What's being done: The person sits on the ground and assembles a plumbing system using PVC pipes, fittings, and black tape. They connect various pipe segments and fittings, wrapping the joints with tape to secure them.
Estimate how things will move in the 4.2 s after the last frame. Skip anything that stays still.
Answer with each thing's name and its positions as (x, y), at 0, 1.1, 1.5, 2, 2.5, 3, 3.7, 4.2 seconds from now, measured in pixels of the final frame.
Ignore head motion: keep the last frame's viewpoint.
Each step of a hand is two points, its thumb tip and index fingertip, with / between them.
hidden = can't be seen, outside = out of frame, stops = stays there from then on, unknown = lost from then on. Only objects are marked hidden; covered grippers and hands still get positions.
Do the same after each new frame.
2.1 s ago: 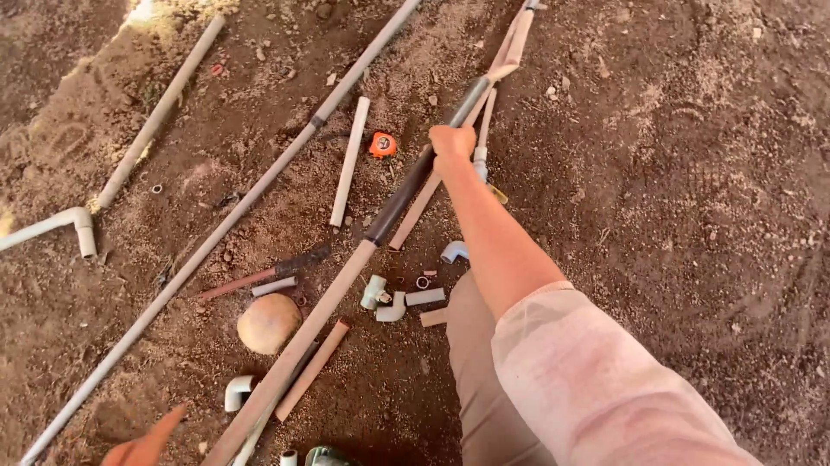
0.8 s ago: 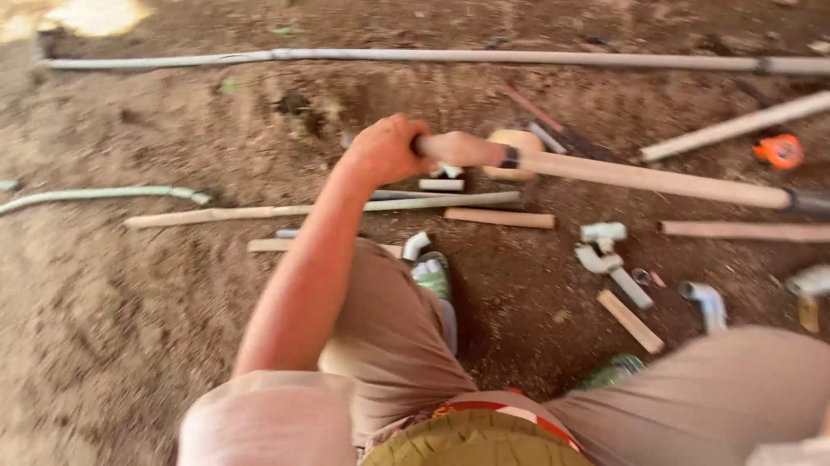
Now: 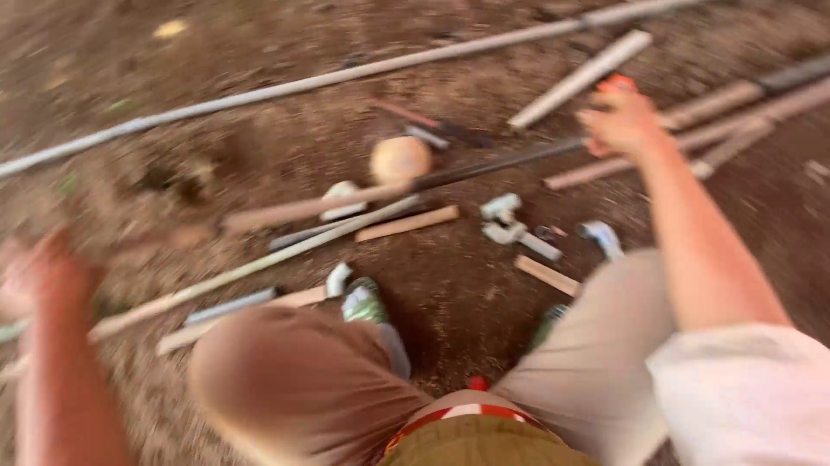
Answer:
long jointed tan, gray and black pipe: (499, 164) (557, 169) stops
small round gray pipe coupling: hidden (443, 199) (817, 34) (709, 310) stops
left hand: (103, 258)/(69, 231) (468, 145)/(442, 109) (440, 121)/(429, 104) (433, 147)/(407, 120) (443, 176)/(415, 133) (433, 198)/(412, 156) (436, 211)/(417, 173) (438, 211)/(422, 174)
right hand: (590, 126)/(595, 112) (425, 227)/(434, 162) (736, 56)/(803, 18) (690, 315)/(720, 313) (671, 275)/(665, 281) (674, 252)/(675, 255) (673, 247)/(663, 248) (692, 242)/(684, 239)

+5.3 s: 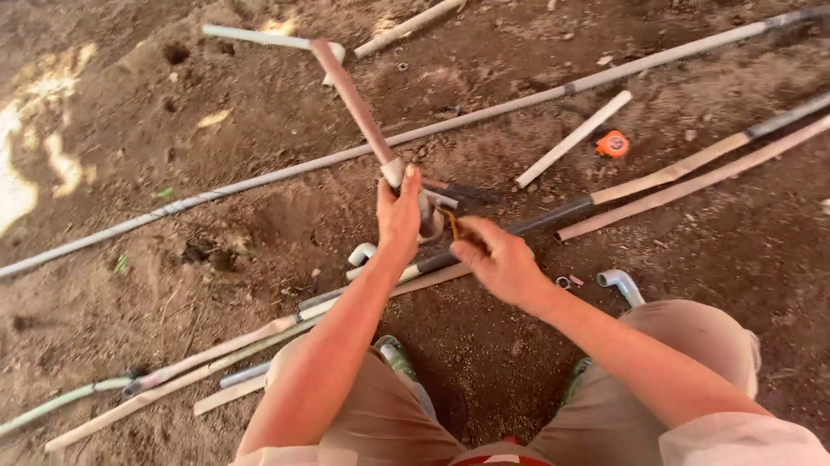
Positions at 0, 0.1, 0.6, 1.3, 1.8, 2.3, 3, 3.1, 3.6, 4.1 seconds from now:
ball valve with yellow handle and pipe stub: (392, 171) (405, 170) (488, 192) (450, 192) (461, 187) (447, 170) (446, 175) (447, 180) (425, 184) (430, 180)
left hand: (415, 165)/(410, 176) (426, 163)/(421, 172) (502, 214)/(477, 186) (474, 190)/(454, 201) (475, 193)/(472, 200) (461, 171)/(452, 161) (429, 158)/(460, 175) (432, 159)/(463, 177) (444, 166)/(441, 166) (458, 154)/(454, 167)
right hand: (447, 245)/(453, 221) (468, 221)/(461, 226) (466, 258)/(462, 262) (466, 240)/(464, 220) (475, 197)/(484, 214) (522, 190)/(496, 237) (470, 258)/(479, 250) (471, 264)/(484, 256) (460, 245)/(463, 253) (464, 243)/(455, 254)

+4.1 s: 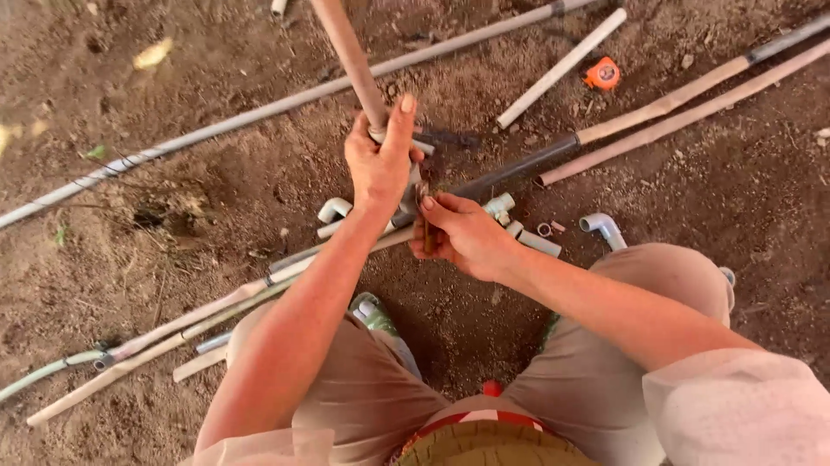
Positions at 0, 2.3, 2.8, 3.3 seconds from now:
long jointed tan, gray and black pipe: (561, 155) (561, 155) (565, 170) (527, 155)
ball valve with yellow handle and pipe stub: (381, 129) (501, 265) stops
right hand: (426, 199)/(418, 212) (583, 149)/(593, 139) (667, 137)/(674, 160) (493, 176)/(489, 177)

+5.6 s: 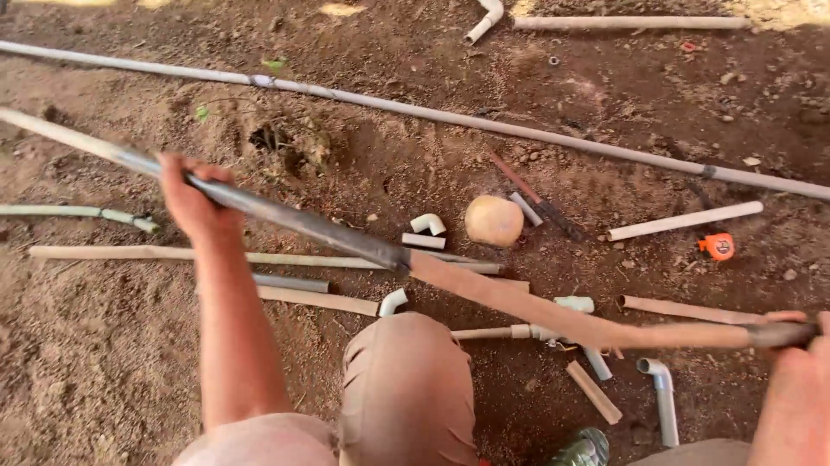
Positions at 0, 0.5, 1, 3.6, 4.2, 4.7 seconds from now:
long jointed tan, gray and black pipe: (402, 259) (431, 255) (407, 293) (293, 234) (331, 251) (419, 271)
left hand: (165, 152)/(178, 157) (219, 179)/(201, 137) (351, 293)/(352, 274) (213, 226)/(204, 213) (401, 281)/(405, 253) (428, 263)/(429, 250)
right hand: (808, 308)/(800, 317) (479, 247)/(476, 251) (489, 309)/(489, 309) (570, 292)/(583, 269) (470, 272)/(469, 276) (622, 289)/(619, 287)

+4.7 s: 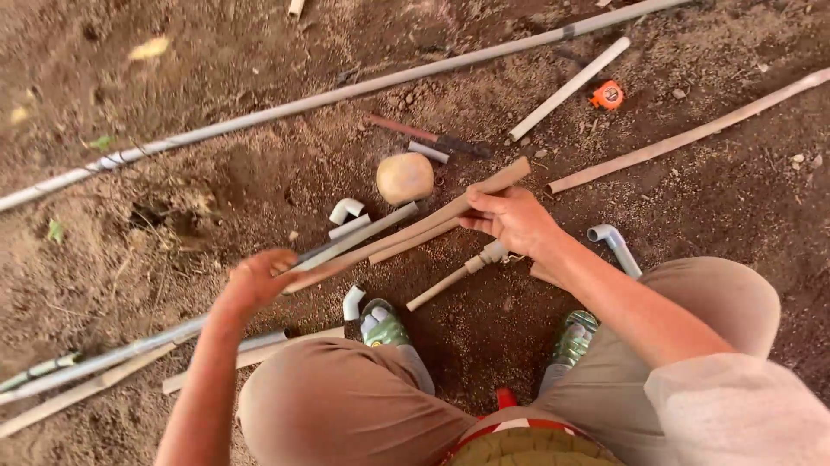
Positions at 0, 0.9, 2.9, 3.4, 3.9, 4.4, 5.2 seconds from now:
long jointed tan, gray and black pipe: (292, 283) (304, 263) (193, 295) (193, 295) (193, 295) (193, 295) (188, 304)
long gray-green and beige pipe: (324, 256) (324, 256) (324, 256) (132, 309) (160, 323) (270, 289) (741, 145)
left hand: (299, 268)/(297, 254) (454, 203)/(451, 203) (236, 340)/(230, 337) (211, 294)/(195, 275) (225, 313)/(226, 300) (269, 294)/(274, 279) (374, 218)/(368, 187)

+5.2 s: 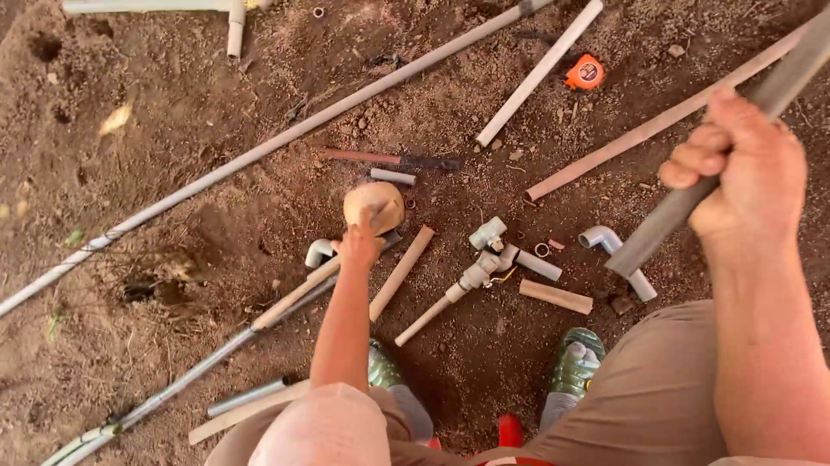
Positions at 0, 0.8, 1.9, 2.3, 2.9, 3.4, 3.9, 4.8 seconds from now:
long jointed tan, gray and black pipe: (253, 330) (220, 378) (206, 403) (201, 407) (196, 420) (233, 395) (254, 388) (235, 397)
long gray-green and beige pipe: (772, 97) (650, 121) (590, 119) (594, 115) (616, 121) (610, 110) (610, 157) (610, 157)
left hand: (383, 238)/(372, 208) (368, 279)/(378, 263) (368, 281)/(377, 278) (374, 280)/(378, 274) (379, 284)/(382, 268) (406, 277)/(403, 255) (415, 290)/(409, 279) (411, 286)/(401, 276)
right hand: (722, 87)/(723, 105) (521, 175)/(530, 168) (461, 205)/(462, 198) (458, 208)/(461, 200) (437, 234)/(444, 230) (439, 230)/(448, 239) (448, 241)/(445, 237) (489, 241)/(478, 218)

